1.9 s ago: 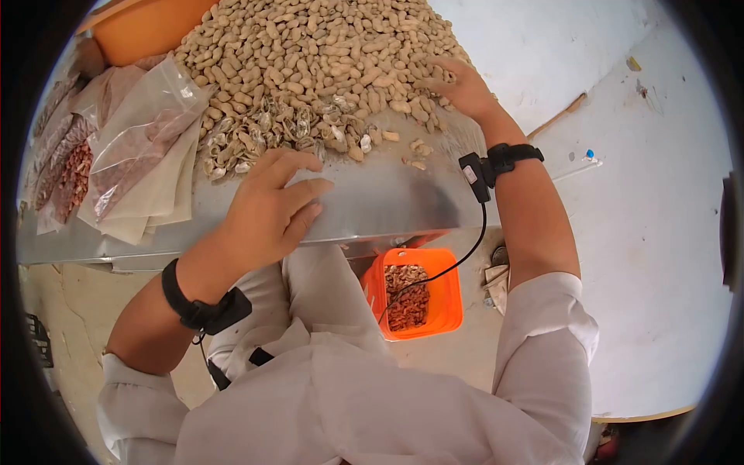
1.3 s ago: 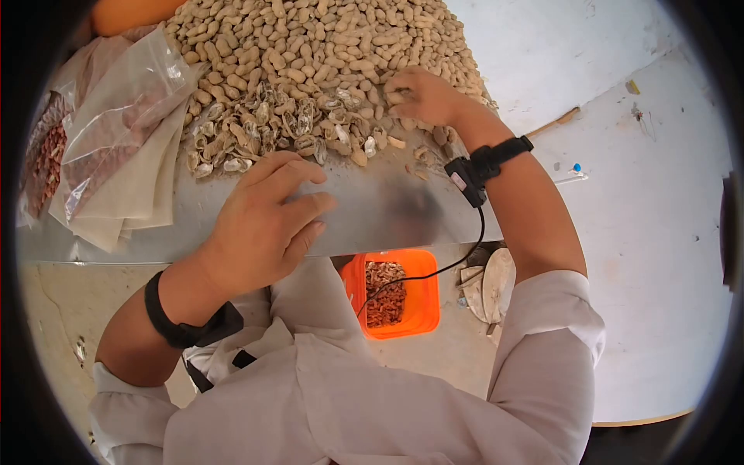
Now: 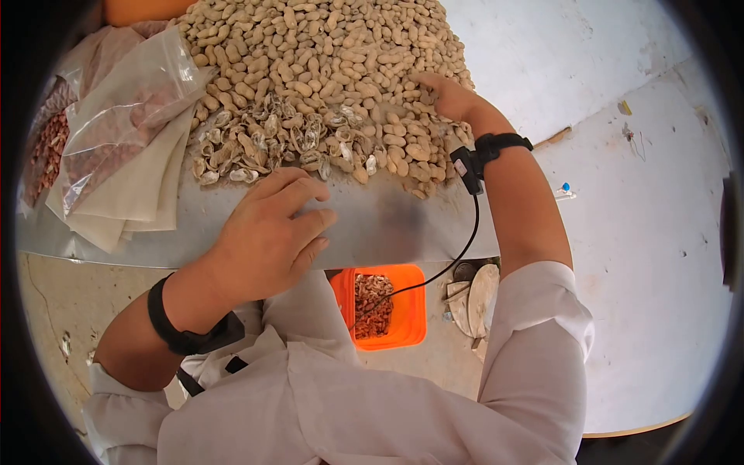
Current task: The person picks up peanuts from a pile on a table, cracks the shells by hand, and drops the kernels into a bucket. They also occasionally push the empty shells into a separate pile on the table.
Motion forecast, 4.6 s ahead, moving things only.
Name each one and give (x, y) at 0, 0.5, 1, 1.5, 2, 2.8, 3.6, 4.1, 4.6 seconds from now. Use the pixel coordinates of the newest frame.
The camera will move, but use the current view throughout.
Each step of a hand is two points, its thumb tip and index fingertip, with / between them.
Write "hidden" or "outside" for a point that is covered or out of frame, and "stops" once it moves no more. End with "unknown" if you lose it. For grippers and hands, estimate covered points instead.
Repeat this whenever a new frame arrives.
bunch of unshelled peanuts: (415, 139) (416, 150) (420, 159) (427, 175) (442, 176) stops
peanut pod: hidden hidden hidden hidden (446, 177) (336, 162) (313, 149) stops
left hand: (315, 242)/(329, 221) (314, 241)/(327, 221) (312, 239)/(323, 219) (311, 229)/(330, 205) (330, 192)/(350, 168) (335, 173)/(339, 155) (323, 174)/(321, 173) (322, 164)/(325, 175) (305, 137)/(312, 160)
right hand: (429, 98)/(409, 80) (445, 137)/(413, 120) (456, 152)/(434, 131) (455, 191)/(451, 177) (449, 180)/(447, 169) (354, 168)/(344, 157) (320, 147)/(311, 158) (324, 149)/(309, 144) (315, 164)/(305, 131)

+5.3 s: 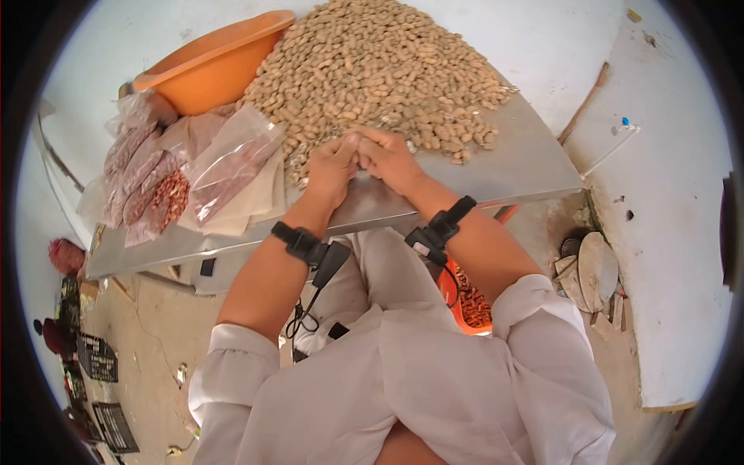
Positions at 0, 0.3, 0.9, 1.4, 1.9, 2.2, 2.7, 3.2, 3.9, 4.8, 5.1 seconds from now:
peanut pod: hidden hidden hidden hidden (345, 139) (343, 124) (314, 135) hidden hidden hidden hidden
peanut pod: hidden hidden hidden hidden hidden hidden hidden (422, 130) (357, 141) stops
left hand: (354, 136)/(362, 150) (354, 135)/(365, 147) (342, 136)/(355, 139) (347, 136)/(352, 127) (332, 141)/(317, 121) (315, 133)/(313, 123) (304, 130)/(322, 130) (320, 130)/(328, 123) (356, 141)/(361, 134) stops
right hand: (359, 140)/(348, 139) (367, 134)/(354, 133) (359, 141)/(355, 144) (360, 132)/(357, 136) (361, 127)/(356, 125) (341, 122)/(338, 123) (313, 138)/(312, 129) (435, 136)/(435, 135) (363, 148)/(360, 135) (362, 152)/(364, 151) (363, 141)/(358, 149)

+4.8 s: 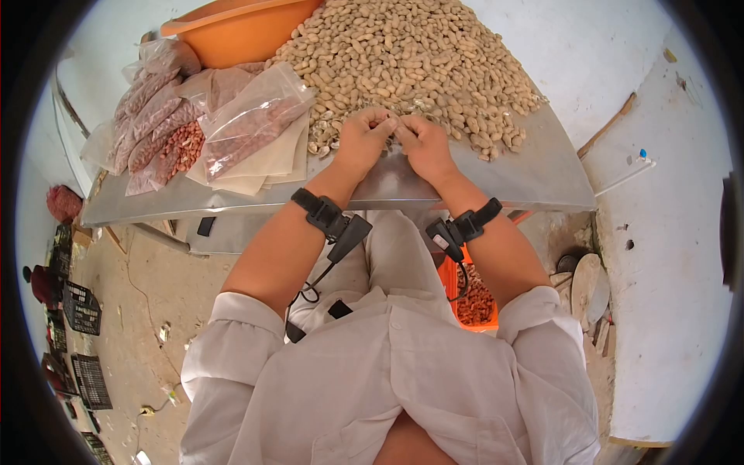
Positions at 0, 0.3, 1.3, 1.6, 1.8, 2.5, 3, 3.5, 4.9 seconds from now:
peanut pod: (394, 121) (393, 118) (387, 107) hidden hidden hidden hidden hidden hidden
peanut pod: hidden hidden hidden hidden (450, 110) (408, 107) (395, 117) (392, 120) (364, 105)
left hand: (392, 122)/(396, 122) (391, 116)/(396, 117) (371, 106)/(378, 114) (371, 108)/(375, 110) (374, 109)/(378, 111) (395, 118)/(397, 106) (395, 117)/(400, 114) (386, 112)/(392, 120) (355, 102)/(369, 111)
right hand: (397, 129)/(397, 129) (399, 118)/(392, 126) (397, 101)/(398, 90) (410, 106)/(413, 96) (454, 113)/(455, 107) (419, 103)/(416, 101) (397, 126)/(397, 116) (402, 123)/(398, 116) (376, 111)/(365, 101)

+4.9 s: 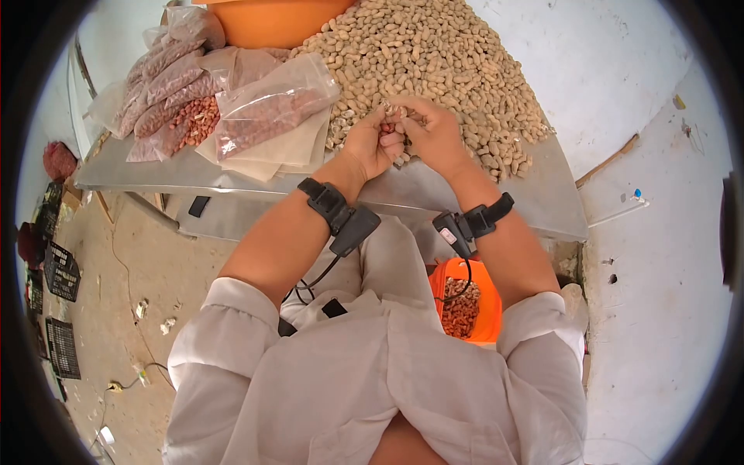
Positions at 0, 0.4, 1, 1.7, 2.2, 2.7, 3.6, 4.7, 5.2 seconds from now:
peanut pod: (393, 110) (404, 121) (416, 124) (403, 125) (394, 111) hidden hidden hidden hidden
peanut pod: hidden hidden hidden hidden hidden (416, 120) (418, 128) (421, 135) (424, 138)
left hand: (383, 105)/(396, 117) (401, 115)/(411, 132) (411, 123)/(416, 135) (396, 119)/(400, 124) (375, 105)/(385, 98) (410, 119)/(412, 116) (419, 126)/(420, 127) (413, 130)/(422, 121) (415, 135)/(425, 124)
right hand: (405, 119)/(396, 107) (410, 117)/(404, 119) (421, 108)/(417, 120) (411, 111)/(411, 127) (407, 109)/(401, 108) (421, 128)/(419, 119) (422, 130)/(419, 127) (424, 144)/(415, 121) (430, 131)/(422, 125)

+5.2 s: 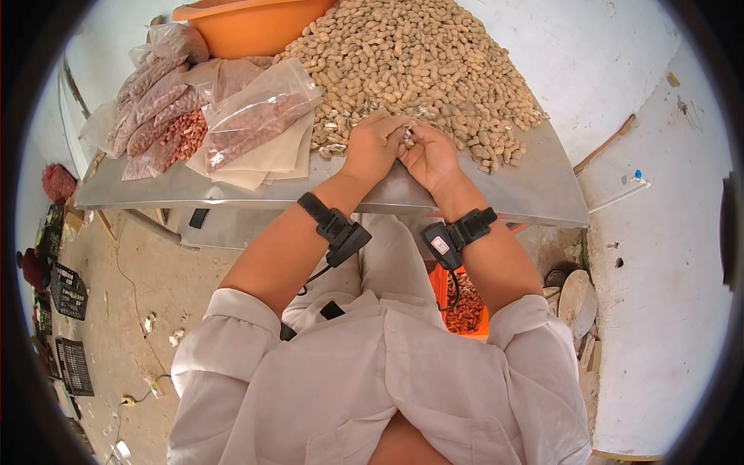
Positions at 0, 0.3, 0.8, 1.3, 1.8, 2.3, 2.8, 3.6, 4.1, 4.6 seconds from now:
peanut pod: (408, 134) (407, 132) (404, 126) (400, 125) (399, 125) (398, 123) (399, 127) (403, 128) (398, 125) (390, 122)
left hand: (398, 131)/(407, 120) (398, 130)/(405, 120) (396, 127)/(402, 120) (396, 126)/(400, 117) (396, 126)/(399, 119) (392, 123)/(393, 118) (378, 114)/(377, 107) (395, 125)/(393, 111) (396, 121)/(402, 117) (381, 107)/(386, 120)

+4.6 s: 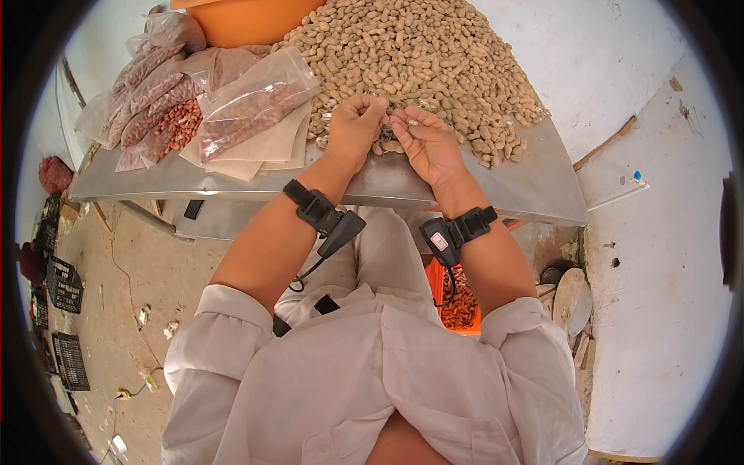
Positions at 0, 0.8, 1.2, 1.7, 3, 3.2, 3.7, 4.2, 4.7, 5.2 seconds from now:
peanut pod: (389, 113) (407, 116) (402, 116) (402, 115) (396, 112) (397, 113) (398, 115) (394, 112) (373, 102) (407, 144)
left hand: (381, 97)/(385, 111) (400, 120)/(405, 115) (402, 118)/(406, 129) (396, 116)/(402, 119) (397, 112)/(400, 121) (397, 112)/(399, 121) (390, 110)/(392, 119) (386, 99)/(394, 115) (363, 88)/(376, 100) (331, 68)/(323, 61)
right hand: (412, 124)/(408, 111) (414, 115)/(405, 108) (405, 118)/(396, 107) (406, 119)/(402, 106) (404, 120)/(399, 112) (403, 120)/(399, 115) (415, 114)/(406, 112) (407, 112)/(397, 112) (382, 101)/(377, 93) (413, 147)/(408, 141)

